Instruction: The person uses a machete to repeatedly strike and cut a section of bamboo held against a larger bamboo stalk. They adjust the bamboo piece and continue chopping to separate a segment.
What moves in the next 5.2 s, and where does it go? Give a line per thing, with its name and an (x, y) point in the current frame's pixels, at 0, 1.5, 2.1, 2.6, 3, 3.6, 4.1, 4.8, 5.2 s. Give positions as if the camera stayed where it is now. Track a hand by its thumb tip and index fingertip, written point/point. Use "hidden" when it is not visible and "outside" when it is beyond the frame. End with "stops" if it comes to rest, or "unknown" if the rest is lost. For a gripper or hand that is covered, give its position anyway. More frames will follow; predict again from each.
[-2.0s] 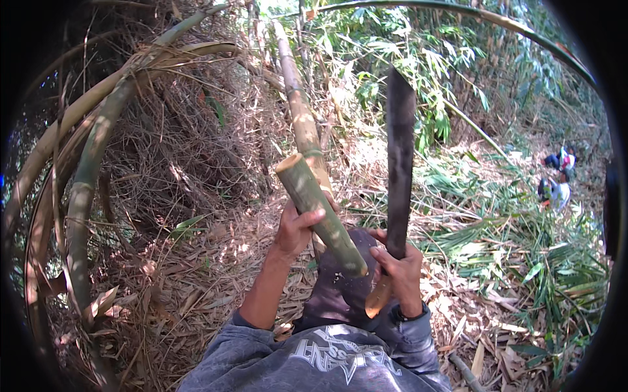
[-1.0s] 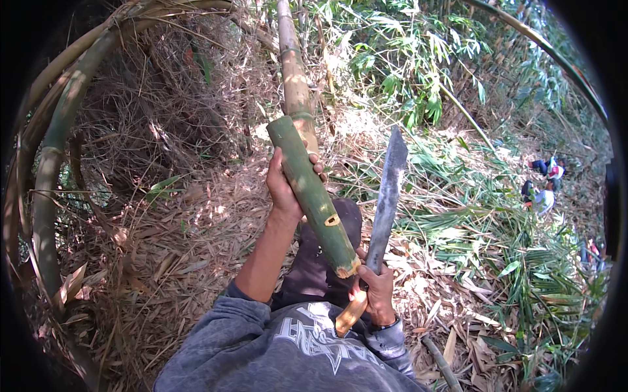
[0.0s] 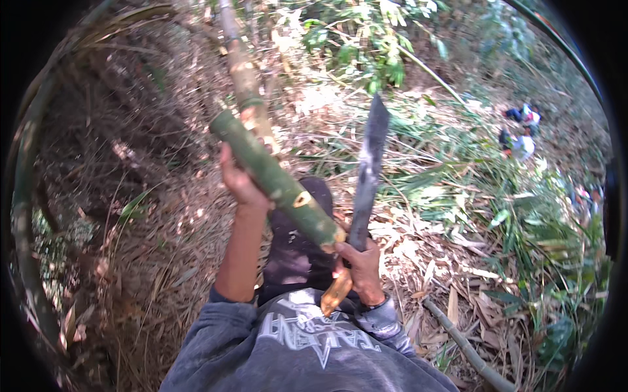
short green bamboo section with holes: (278, 182) (293, 191) (289, 196) (293, 189) stops
machete with wooden handle: (363, 204) (382, 206) (374, 196) (377, 204) (383, 209) (383, 209) (385, 208) (384, 204) (386, 202)
left hand: (219, 148)/(250, 132) (246, 153)/(259, 155) (243, 167)/(264, 168) (242, 162)/(257, 163) (251, 158)/(259, 161) (247, 158)/(260, 158) (250, 157)/(261, 160) (248, 159)/(262, 163) (248, 161)/(263, 166)
right hand: (335, 244)/(337, 227) (359, 232)/(357, 219) (349, 230)/(345, 216) (358, 224)/(352, 213) (363, 223)/(361, 213) (366, 223)/(362, 213) (367, 223)/(363, 210) stops

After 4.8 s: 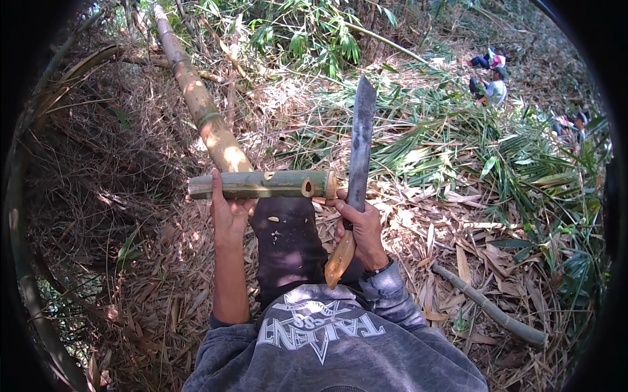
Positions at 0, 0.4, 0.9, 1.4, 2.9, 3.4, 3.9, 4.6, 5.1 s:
short green bamboo section with holes: (262, 184) (264, 186) (267, 186) (266, 187) (227, 188) (218, 182) (217, 180) stops
machete with wooden handle: (357, 182) (359, 180) (361, 181) (357, 181) (281, 121) (254, 131) (246, 142) (243, 143) (245, 148)
left hand: (214, 173)/(230, 173) (214, 174)/(233, 175) (218, 176)/(237, 173) (221, 181)/(242, 178) (235, 199)/(224, 190) (222, 192)/(207, 180) (221, 191)/(207, 179) (225, 187)/(213, 176) (221, 184)/(213, 174)
right hand: (339, 203)/(335, 194) (340, 202)/(339, 190) (343, 193)/(343, 184) (342, 186)/(339, 188) (288, 144)/(289, 153) (281, 151)/(283, 153) (273, 153)/(279, 155) (272, 153)/(273, 149) (275, 156)/(282, 153)

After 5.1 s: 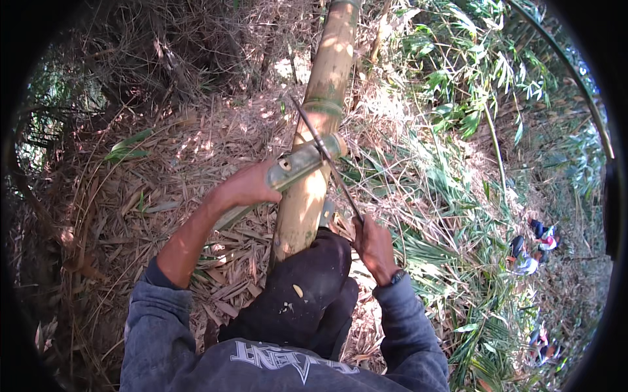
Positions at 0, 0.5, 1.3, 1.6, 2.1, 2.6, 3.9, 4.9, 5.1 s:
machete with wooden handle: (335, 176) (344, 180) (337, 178) (336, 173) (428, 158) (422, 155) (335, 175) (345, 171) (346, 178)
left hand: (278, 197)/(278, 168) (277, 196)/(279, 167) (277, 195)/(273, 166) (276, 195)/(274, 168) (274, 190)/(272, 164) (275, 192)/(273, 162) (275, 191)/(269, 162) (270, 191)/(272, 157) (272, 187)/(270, 154)
right hand: (354, 220)/(362, 222) (355, 217)/(355, 221) (351, 225)/(360, 218) (356, 223)/(361, 222) (374, 222)/(368, 215) (374, 221)/(370, 216) (352, 220)/(361, 219) (354, 211)/(355, 214) (355, 211)/(350, 221)

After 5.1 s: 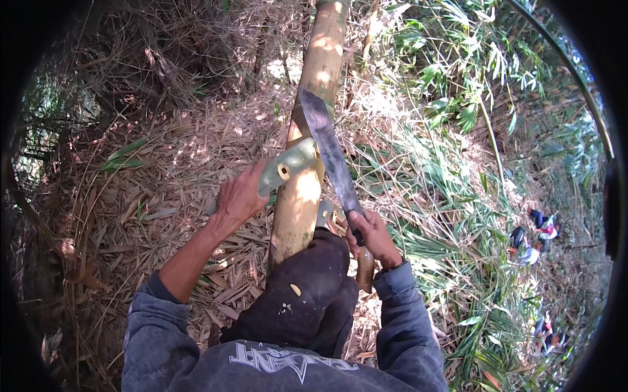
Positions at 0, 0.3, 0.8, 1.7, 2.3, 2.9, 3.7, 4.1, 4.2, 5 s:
short green bamboo section with holes: (273, 174) (271, 173) (268, 174) (271, 173) (267, 177) (268, 172) (265, 172) (256, 172) (253, 170) (268, 168)
machete with wooden handle: (341, 180) (367, 144) (331, 173) (346, 155) (329, 176) (337, 168) (326, 167) (323, 163) (320, 161) (358, 134)
left hand: (267, 192)/(264, 160) (263, 194)/(264, 160) (263, 197)/(264, 164) (260, 197)/(255, 170) (260, 197)/(254, 171) (258, 189)/(253, 162) (263, 195)/(253, 167) (254, 196)/(254, 169) stops
right hand: (350, 213)/(346, 223) (355, 219)/(360, 208) (347, 220)/(351, 224) (356, 219)/(361, 208) (345, 222)/(352, 222) (347, 210)/(349, 211) (341, 208)/(345, 209) (333, 206)/(338, 210) (331, 204)/(336, 207) (359, 213)/(363, 200)

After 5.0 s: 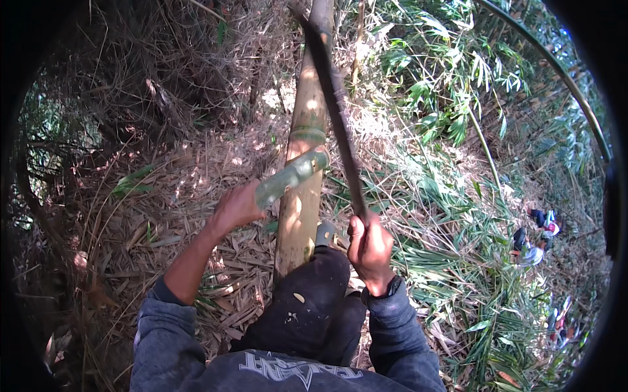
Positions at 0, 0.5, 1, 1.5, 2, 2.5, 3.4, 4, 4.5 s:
machete with wooden handle: (346, 152) (325, 186) (327, 185) (334, 184) (406, 150) (331, 186) (402, 148) (442, 163) (328, 188)
right hand: (353, 221)/(356, 209) (342, 229)/(348, 225) (344, 227)/(349, 227) (347, 221)/(350, 220) (364, 222)/(363, 216) (343, 220)/(344, 225) (354, 225)/(356, 217) (379, 219)/(371, 209) (346, 226)/(351, 228)

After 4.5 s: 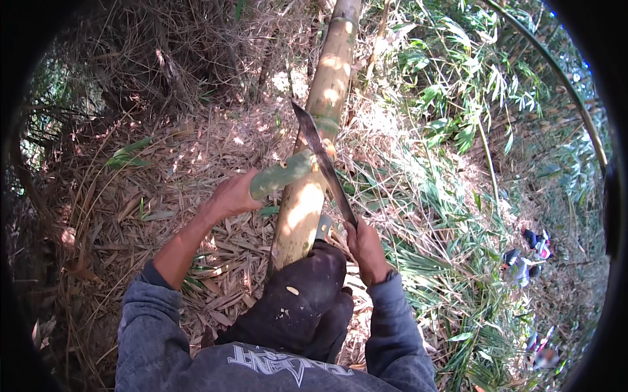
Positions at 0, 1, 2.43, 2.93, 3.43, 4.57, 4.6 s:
machete with wooden handle: (334, 183) (399, 161) (337, 195) (391, 172) (337, 186) (352, 166) (352, 169)
right hand: (347, 226)/(353, 228) (372, 229)/(369, 225) (341, 235)/(349, 237) (365, 222)/(362, 216) (354, 229)/(357, 231) stops

